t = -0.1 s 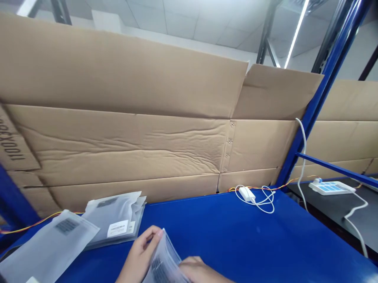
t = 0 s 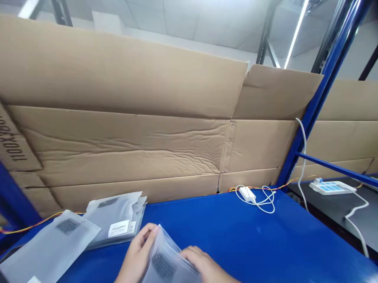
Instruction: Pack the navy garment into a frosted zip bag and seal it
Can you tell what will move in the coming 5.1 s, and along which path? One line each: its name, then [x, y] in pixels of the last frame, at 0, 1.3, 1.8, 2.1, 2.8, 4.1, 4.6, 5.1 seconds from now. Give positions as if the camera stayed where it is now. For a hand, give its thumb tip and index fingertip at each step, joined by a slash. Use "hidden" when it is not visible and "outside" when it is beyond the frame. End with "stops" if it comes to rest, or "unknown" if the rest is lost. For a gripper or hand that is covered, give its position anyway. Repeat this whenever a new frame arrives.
frosted zip bag: [168, 263] [184, 279] [200, 261] [185, 268] [223, 203] stops
frosted zip bag: [52, 248] [52, 248] [52, 248] [52, 248] [52, 248] [58, 257] [84, 256] [105, 254]
left hand: [160, 227]/[160, 236] [190, 282]/outside [167, 258]/[159, 270] [168, 252]/[162, 262] [167, 245]/[165, 254] [98, 210]/[99, 212] unknown
right hand: outside/[171, 270] outside/[185, 262] [218, 224]/[218, 223] [197, 258]/[190, 251] [226, 214]/[217, 205] [201, 251]/[192, 243] stops

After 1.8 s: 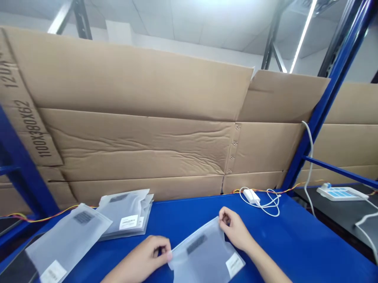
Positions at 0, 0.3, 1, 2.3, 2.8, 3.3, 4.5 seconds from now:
frosted zip bag: [204, 256] [190, 261] [227, 203] stops
frosted zip bag: [68, 241] [68, 241] [68, 241] [76, 245] [98, 245] [116, 245] [189, 277]
left hand: [173, 252]/[166, 263] [174, 247]/[168, 256] [173, 240]/[171, 249] [112, 203]/[112, 206] unknown
right hand: [221, 223]/[222, 222] [201, 254]/[195, 247] [230, 214]/[220, 205] [205, 247]/[197, 240] [204, 248]/[196, 239] [204, 248]/[197, 239] [185, 269]/[192, 276]

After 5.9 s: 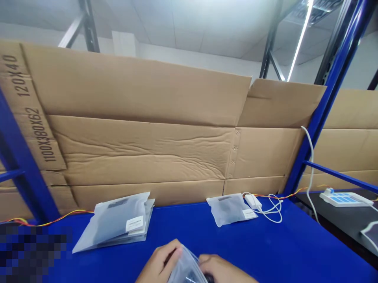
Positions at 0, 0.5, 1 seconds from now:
frosted zip bag: [187, 270] [188, 260] [180, 241]
left hand: [183, 248]/[180, 264] [166, 258]/[174, 239] outside/[192, 248]

